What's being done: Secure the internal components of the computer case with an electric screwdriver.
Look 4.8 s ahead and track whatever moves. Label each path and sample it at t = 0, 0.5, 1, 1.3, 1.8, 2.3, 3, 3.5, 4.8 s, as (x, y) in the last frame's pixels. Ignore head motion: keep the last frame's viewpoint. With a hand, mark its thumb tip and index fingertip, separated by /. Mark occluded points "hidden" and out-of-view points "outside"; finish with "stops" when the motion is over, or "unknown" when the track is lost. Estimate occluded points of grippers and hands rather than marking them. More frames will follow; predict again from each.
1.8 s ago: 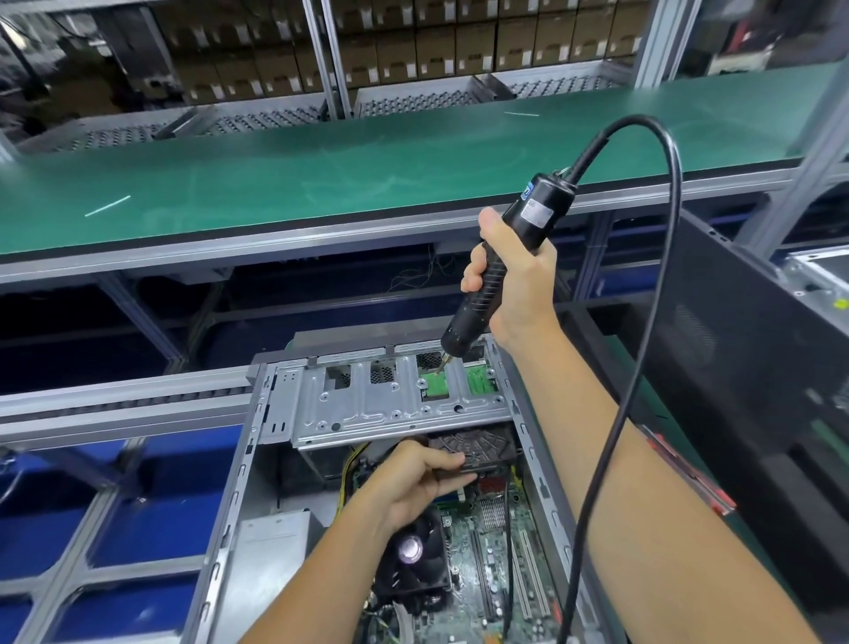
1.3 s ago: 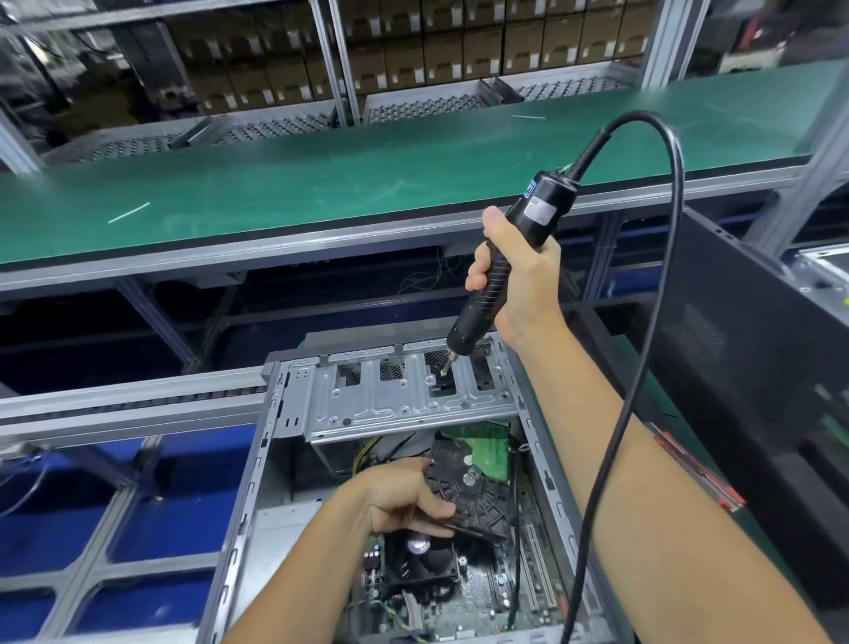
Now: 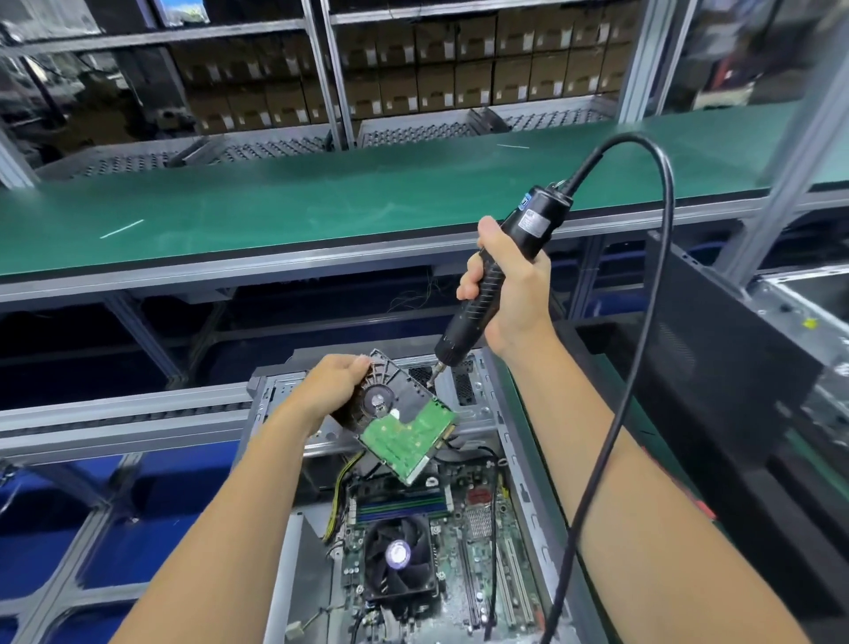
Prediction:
black corded electric screwdriver: (501, 276) (490, 271) (478, 269) (479, 280) (505, 275) (483, 278) (496, 277) (499, 277) (416, 295)
hard drive with green circuit board: (394, 416) (414, 403) (413, 398) (413, 398) (409, 449) (450, 519) (458, 482) (462, 452) (430, 402)
left hand: (366, 355)/(363, 383) (409, 336)/(397, 357) (389, 355)/(364, 395) (418, 384)/(383, 403) (403, 427)/(402, 439) (438, 488)/(417, 479) (443, 454)/(427, 457) (458, 450)/(464, 448) (453, 426)/(462, 437)
right hand: (475, 225)/(483, 245) (466, 226)/(472, 243) (455, 221)/(464, 241) (456, 230)/(464, 250) (483, 218)/(489, 240) (460, 223)/(468, 245) (475, 222)/(481, 243) (479, 226)/(485, 245) (383, 280)/(396, 290)

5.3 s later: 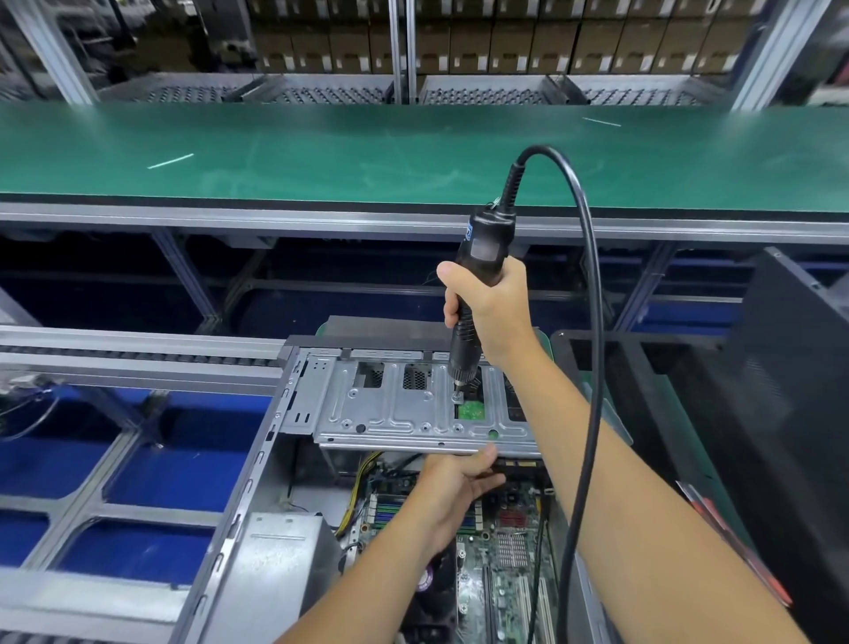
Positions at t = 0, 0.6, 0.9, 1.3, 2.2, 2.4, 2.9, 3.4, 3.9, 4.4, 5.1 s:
black corded electric screwdriver: (478, 295) (464, 291) (470, 295) (477, 294) (472, 292) (450, 293) (460, 295) stops
left hand: (500, 449)/(505, 458) (497, 449)/(503, 456) (497, 448)/(502, 453) (500, 448)/(500, 456) (500, 450)/(502, 455) (497, 447)/(500, 452) (496, 449)/(502, 452) (496, 449)/(502, 452) (496, 449)/(502, 453) (494, 450)/(499, 453) (495, 448)/(494, 441)
right hand: (442, 266)/(455, 289) (428, 261)/(444, 273) (422, 267)/(453, 278) (444, 276)/(457, 285) (434, 275)/(450, 283) (457, 251)/(433, 272) (478, 231)/(434, 260) (481, 251)/(435, 258) (453, 245)/(438, 279) (427, 292)/(447, 300) (422, 288)/(444, 305)

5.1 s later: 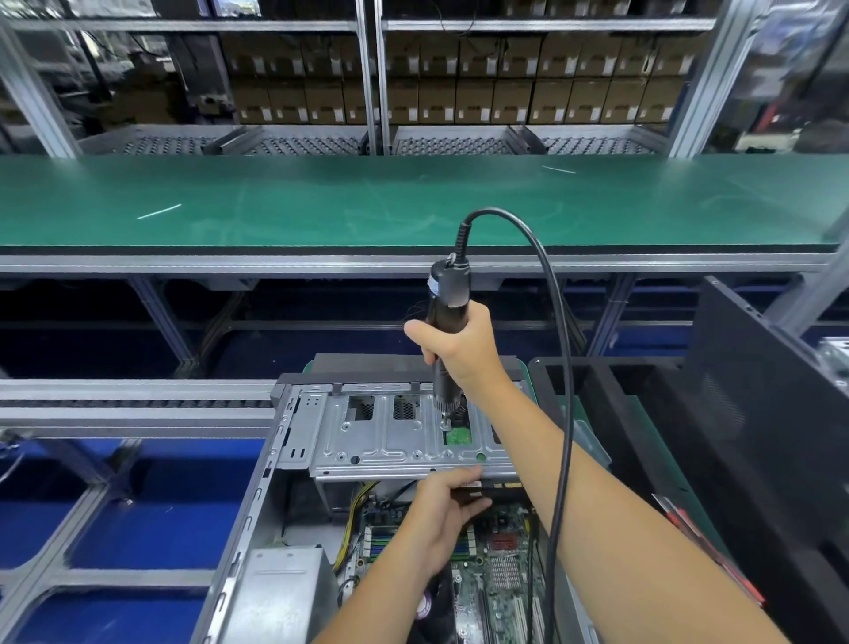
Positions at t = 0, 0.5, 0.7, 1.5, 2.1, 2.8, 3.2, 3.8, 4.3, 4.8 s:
black corded electric screwdriver: (448, 332) (652, 334) (828, 387) (815, 490) (779, 470) outside (826, 322) (589, 324) (509, 335) (482, 359)
small screw: hidden hidden hidden hidden hidden hidden (619, 406) (483, 411) (461, 452) (457, 462)
left hand: (483, 469)/(482, 464) (550, 439)/(525, 471) (630, 459)/(616, 473) (667, 561)/(669, 563) (642, 543)/(649, 562) (690, 471)/(705, 479) (609, 403)/(629, 403) (476, 414)/(487, 410) (461, 494)/(438, 541) (479, 480)/(483, 484)
right hand: (410, 323)/(430, 338) (602, 294)/(627, 316) (766, 337)/(807, 366) (770, 459)/(795, 483) (741, 448)/(761, 471) outside (773, 280)/(806, 304) (532, 272)/(548, 303) (462, 302)/(482, 329) (441, 335)/(458, 357)

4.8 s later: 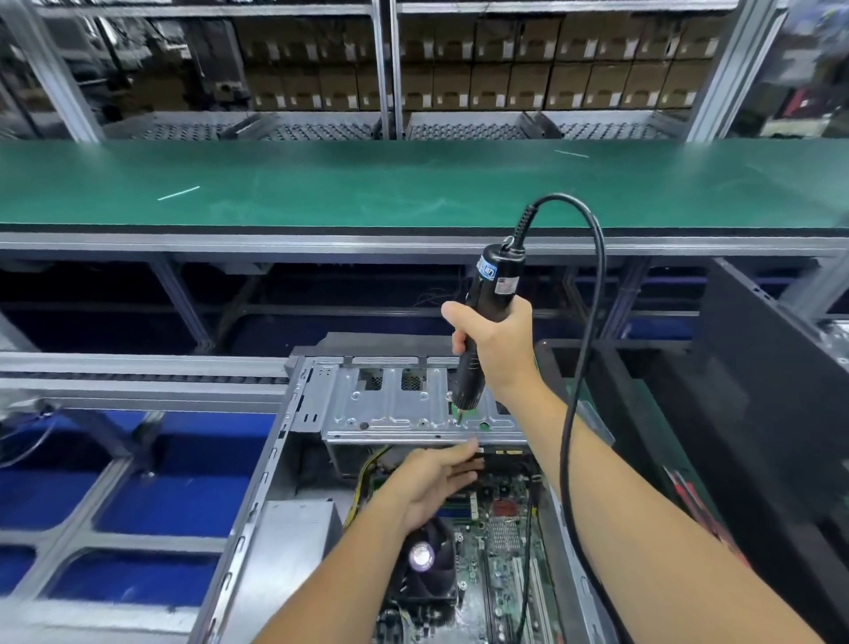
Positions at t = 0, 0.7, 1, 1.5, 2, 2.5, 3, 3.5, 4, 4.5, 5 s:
black corded electric screwdriver: (484, 325) (446, 328) (459, 327) (506, 305) (802, 362) (787, 429) (764, 430) (787, 385) (837, 265) (650, 260) (631, 264)
small screw: hidden hidden hidden hidden hidden hidden hidden hidden (633, 361) (517, 364) (517, 368)
left hand: (481, 445)/(484, 449) (477, 446)/(481, 449) (474, 446)/(478, 448) (477, 435)/(478, 467) (648, 442)/(642, 453) (669, 499)/(660, 497) (636, 504)/(639, 509) (661, 447)/(682, 449) (629, 355)/(651, 354) (508, 362)/(524, 356) (512, 372)/(523, 364)
right hand: (446, 303)/(462, 323) (412, 325)/(429, 333) (422, 322)/(441, 335) (457, 291)/(480, 304) (763, 312)/(785, 337) (749, 396)/(761, 425) (725, 408)/(747, 430) (749, 357)/(766, 383) (797, 218)/(816, 248) (604, 205)/(628, 238) (592, 216)/(609, 243)

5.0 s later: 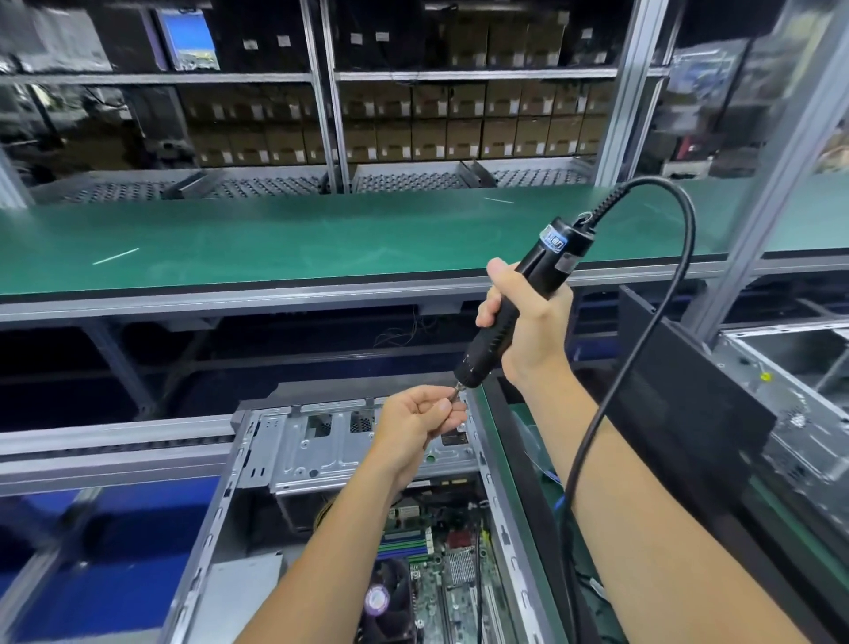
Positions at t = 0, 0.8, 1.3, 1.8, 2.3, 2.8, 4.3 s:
black corded electric screwdriver: (523, 303) (480, 323) (477, 336) (469, 335) (474, 338) (460, 339) (637, 360)
small screw: (451, 400) (465, 414) (464, 419) (459, 416) (459, 417) (458, 418) hidden
left hand: (447, 404)/(456, 395) (488, 566)/(470, 589) (467, 471)/(471, 478) (468, 477)/(474, 479) (470, 480)/(473, 481) (470, 478)/(471, 479) (570, 448)/(552, 473)
right hand: (488, 265)/(503, 287) (442, 308)/(458, 323) (444, 320)/(457, 335) (436, 319)/(451, 335) (442, 321)/(456, 341) (428, 333)/(447, 352) (600, 325)/(615, 342)

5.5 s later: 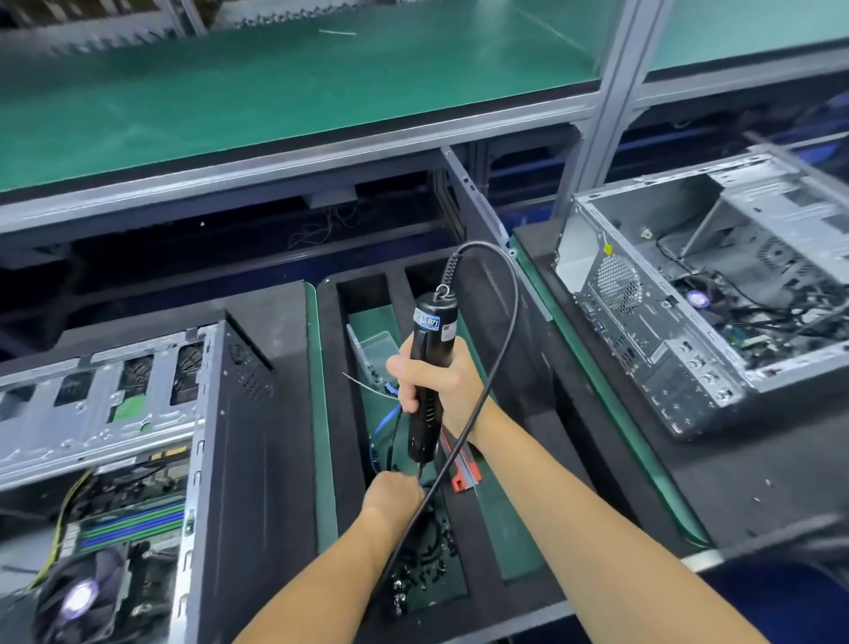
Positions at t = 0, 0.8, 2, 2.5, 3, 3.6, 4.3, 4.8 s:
black corded electric screwdriver: (430, 374) (423, 367) (420, 383) (416, 384) (408, 365) (352, 240) outside outside
small screw: hidden hidden hidden hidden hidden (311, 359) (36, 410) (62, 405)
right hand: (385, 363)/(407, 373) (381, 352)/(404, 364) (372, 366)/(401, 382) (371, 368)/(399, 384) (361, 340)/(388, 357) (287, 186)/(327, 222) outside outside

